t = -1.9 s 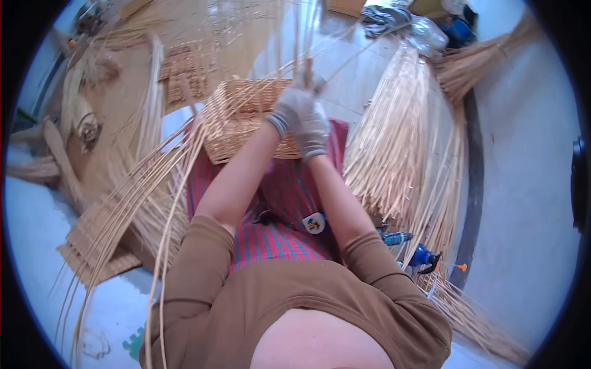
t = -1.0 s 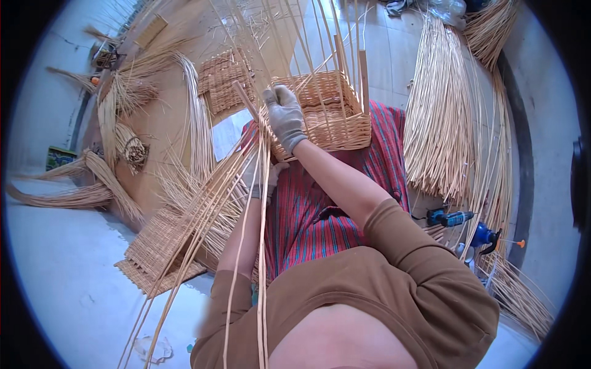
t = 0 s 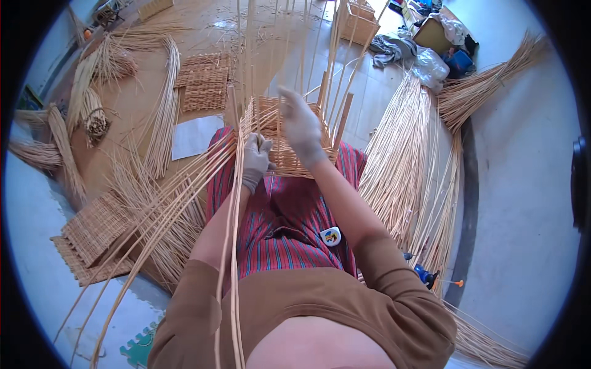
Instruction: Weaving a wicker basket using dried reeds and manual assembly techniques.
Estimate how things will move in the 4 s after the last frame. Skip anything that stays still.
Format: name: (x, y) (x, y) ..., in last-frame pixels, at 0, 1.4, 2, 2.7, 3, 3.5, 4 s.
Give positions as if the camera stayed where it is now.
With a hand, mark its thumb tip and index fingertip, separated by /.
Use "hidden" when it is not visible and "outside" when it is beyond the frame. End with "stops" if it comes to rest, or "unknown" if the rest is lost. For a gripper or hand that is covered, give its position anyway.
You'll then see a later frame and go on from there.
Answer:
left hand: (273, 141)/(266, 144) (291, 146)/(288, 144) (242, 173)/(223, 145) (263, 150)/(241, 133) (264, 147)/(243, 133) (254, 145)/(241, 133) (285, 142)/(282, 150)
right hand: (291, 110)/(291, 95) (314, 174)/(309, 171) (230, 258)/(235, 247) (319, 145)/(319, 140) (310, 142)/(309, 136) (295, 112)/(305, 88) (312, 123)/(318, 111)

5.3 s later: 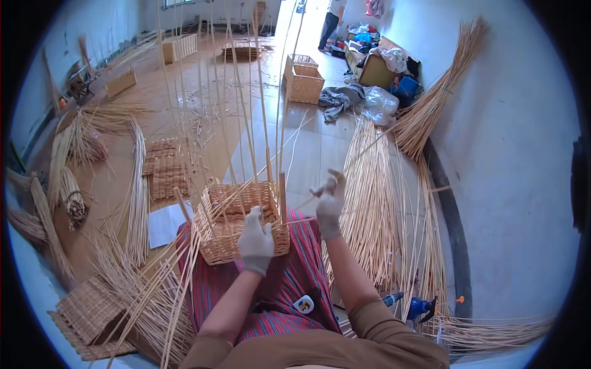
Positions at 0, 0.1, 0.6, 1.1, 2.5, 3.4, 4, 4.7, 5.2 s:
left hand: (275, 225)/(266, 214) (288, 230)/(274, 204) (292, 235)/(280, 211) (291, 188)/(278, 173) (213, 255)/(200, 232) (225, 233)/(217, 221) (234, 227)/(228, 229) (239, 218)/(226, 229) (265, 216)/(263, 228)
right hand: (326, 181)/(330, 168) (335, 187)/(333, 179) (272, 245)/(268, 228) (276, 217)/(288, 211) (200, 191)/(207, 185) (270, 226)/(270, 226) (229, 204)/(226, 169) (281, 227)/(275, 226) (270, 184)/(273, 169)

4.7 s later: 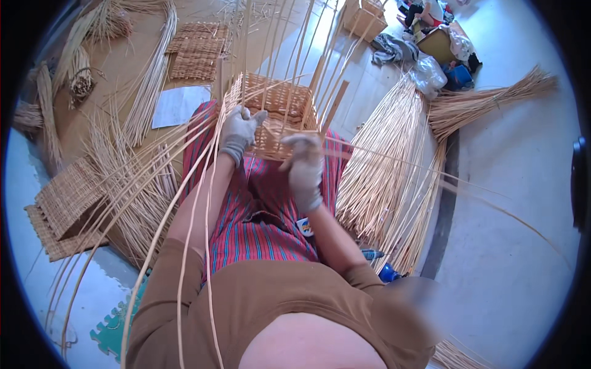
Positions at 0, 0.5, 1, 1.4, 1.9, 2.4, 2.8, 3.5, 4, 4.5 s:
left hand: (266, 113)/(249, 120) (296, 120)/(287, 132) (255, 135)/(251, 128) (220, 169)/(217, 161) (203, 166)/(206, 157) (182, 133)/(192, 125) (236, 121)/(227, 110) (239, 119)/(229, 109) (239, 113)/(227, 109) (237, 134)/(236, 127)
right hand: (314, 135)/(307, 133) (318, 88)/(327, 75) (309, 118)/(311, 119) (223, 200)/(211, 183) (195, 230)/(180, 205) (311, 128)/(302, 143) (306, 128)/(305, 123) (249, 50)/(256, 26) (255, 59)/(280, 25) (319, 132)/(315, 132)

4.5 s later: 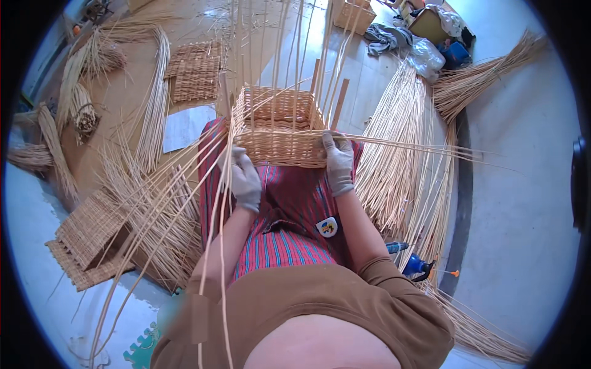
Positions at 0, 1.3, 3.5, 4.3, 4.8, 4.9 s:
left hand: (247, 147)/(245, 140) (235, 143)/(227, 133) (300, 134)/(295, 129) (237, 167)/(226, 146) (239, 137)/(226, 115) (242, 132)/(232, 111)
right hand: (327, 133)/(323, 134) (313, 132)/(312, 120) (332, 140)/(333, 136) (229, 250)/(232, 237) (323, 126)/(321, 123) (314, 120)/(314, 119)

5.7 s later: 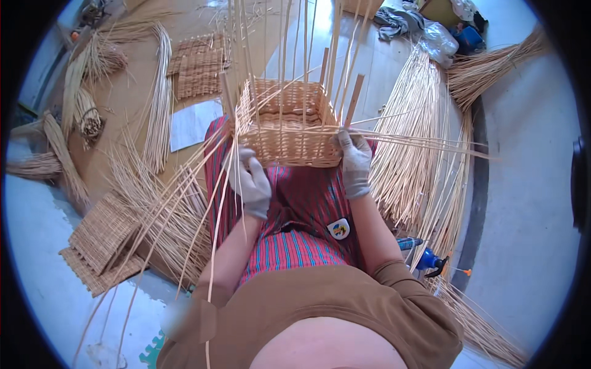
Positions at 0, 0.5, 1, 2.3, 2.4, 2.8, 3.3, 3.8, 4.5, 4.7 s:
left hand: (249, 151)/(243, 142) (290, 121)/(278, 129) (317, 144)/(329, 115) (335, 129)/(327, 103) (281, 146)/(269, 133) (238, 148)/(230, 137) (248, 154)/(232, 138) (256, 154)/(249, 138) (302, 148)/(309, 119) (302, 144)/(316, 118)
right hand: (342, 131)/(339, 129) (333, 93)/(346, 71) (369, 74)/(373, 56) (337, 113)/(349, 110) (343, 113)/(357, 107) (245, 78)/(277, 83) (244, 86)/(244, 85) (318, 129)/(315, 127) (346, 119)/(349, 114) (343, 93)/(354, 69)

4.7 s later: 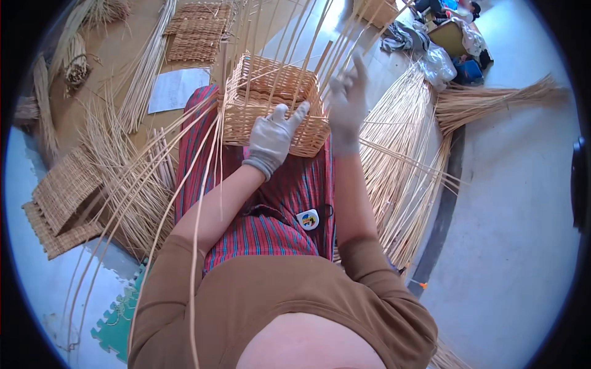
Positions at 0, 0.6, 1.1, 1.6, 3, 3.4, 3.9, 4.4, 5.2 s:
left hand: (286, 127)/(306, 105) (217, 119)/(212, 115) (208, 132)/(208, 123) (230, 112)/(242, 90) (278, 103)/(268, 109) (304, 132)/(326, 108) (242, 117)/(232, 112) (229, 134)/(224, 111) (263, 124)/(276, 100)
right hand: (340, 86)/(358, 66) (233, 171)/(229, 160) (204, 185)/(198, 160) (233, 191)/(231, 185) (314, 82)/(325, 62) (343, 94)/(358, 78) (343, 115)/(353, 106) (221, 182)/(201, 173) (331, 108)/(337, 98)

